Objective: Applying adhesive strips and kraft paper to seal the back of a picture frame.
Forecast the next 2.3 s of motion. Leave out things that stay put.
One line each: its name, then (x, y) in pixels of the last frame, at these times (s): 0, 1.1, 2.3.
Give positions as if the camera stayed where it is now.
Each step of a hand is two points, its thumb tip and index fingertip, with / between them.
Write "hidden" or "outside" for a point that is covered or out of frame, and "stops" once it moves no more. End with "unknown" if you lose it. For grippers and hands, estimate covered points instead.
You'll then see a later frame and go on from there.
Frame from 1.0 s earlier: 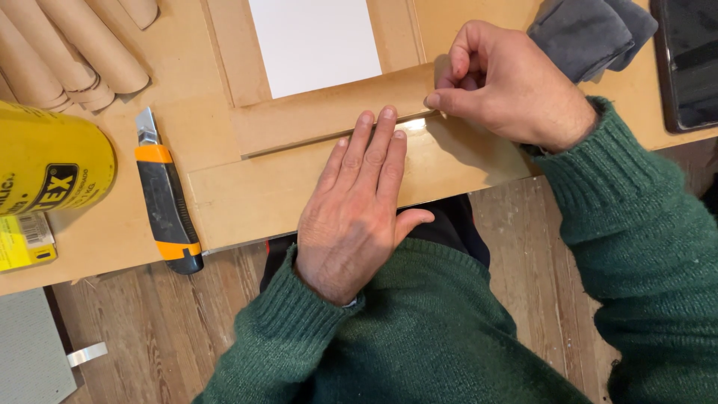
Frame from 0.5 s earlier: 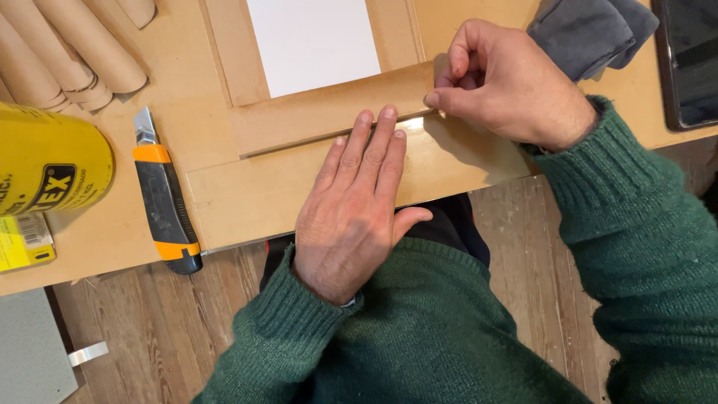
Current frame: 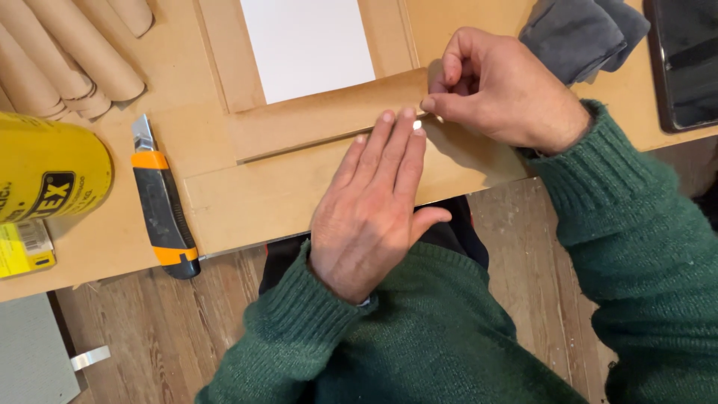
picture frame with white backing and kraft paper border: (311, 56) (311, 56) (294, 26)
kraft paper adhesive strip: (330, 116) (332, 123) (306, 92)
left hand: (449, 216)/(413, 123) (375, 239)/(364, 250) (382, 222)/(383, 206)
right hand: (431, 104)/(456, 84) (421, 54)/(459, 11) (207, 34)/(220, 1)

